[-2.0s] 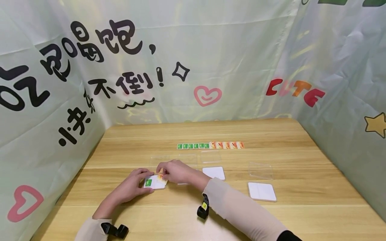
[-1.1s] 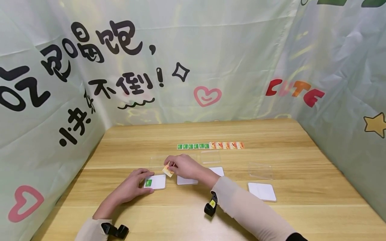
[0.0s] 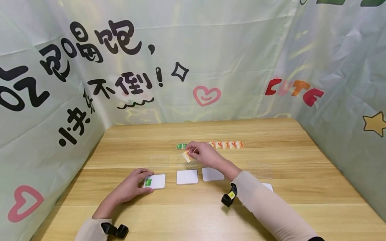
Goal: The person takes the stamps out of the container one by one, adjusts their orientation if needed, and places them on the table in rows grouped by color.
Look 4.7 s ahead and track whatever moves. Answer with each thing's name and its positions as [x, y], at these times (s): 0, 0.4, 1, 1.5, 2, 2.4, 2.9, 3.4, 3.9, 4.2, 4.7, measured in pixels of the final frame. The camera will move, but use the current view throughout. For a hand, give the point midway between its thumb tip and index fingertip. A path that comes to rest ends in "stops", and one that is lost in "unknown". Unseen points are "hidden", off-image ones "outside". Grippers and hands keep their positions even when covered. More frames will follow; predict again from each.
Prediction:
orange and cream stamp: [188, 156] [197, 152] [213, 146] [224, 144] [232, 142] [237, 142] [243, 140] [247, 141] [248, 143] stops
right hand: [190, 153] [200, 149] [217, 143] [227, 141] [236, 140] [242, 138] [247, 137] [251, 139] [252, 141] stops

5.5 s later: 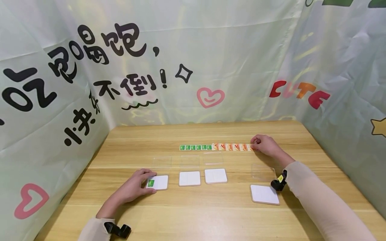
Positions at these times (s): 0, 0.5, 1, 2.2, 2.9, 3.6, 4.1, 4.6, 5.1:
right hand: [255, 145] [254, 143] [249, 142] [220, 150] [206, 158] [193, 166] [182, 172] [174, 177] [169, 180]

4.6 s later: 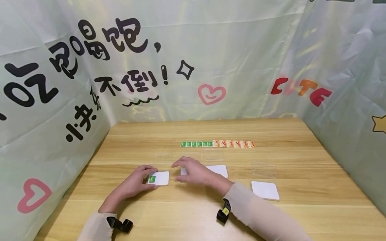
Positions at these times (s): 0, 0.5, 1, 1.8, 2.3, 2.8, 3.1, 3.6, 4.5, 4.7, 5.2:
right hand: [175, 174] [170, 176] [166, 176] [165, 178] stops

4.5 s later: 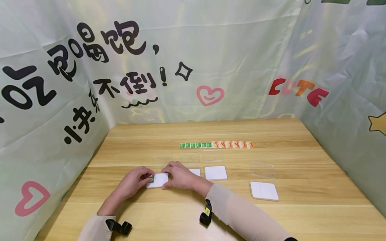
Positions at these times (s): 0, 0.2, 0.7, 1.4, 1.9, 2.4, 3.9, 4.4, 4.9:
green stamp: [151, 179] [151, 179] [152, 175] [157, 164] [160, 155] [165, 149] [174, 144] stops
left hand: [155, 179] [155, 179] [156, 175] [162, 163] [164, 153] [169, 148] [178, 142] stops

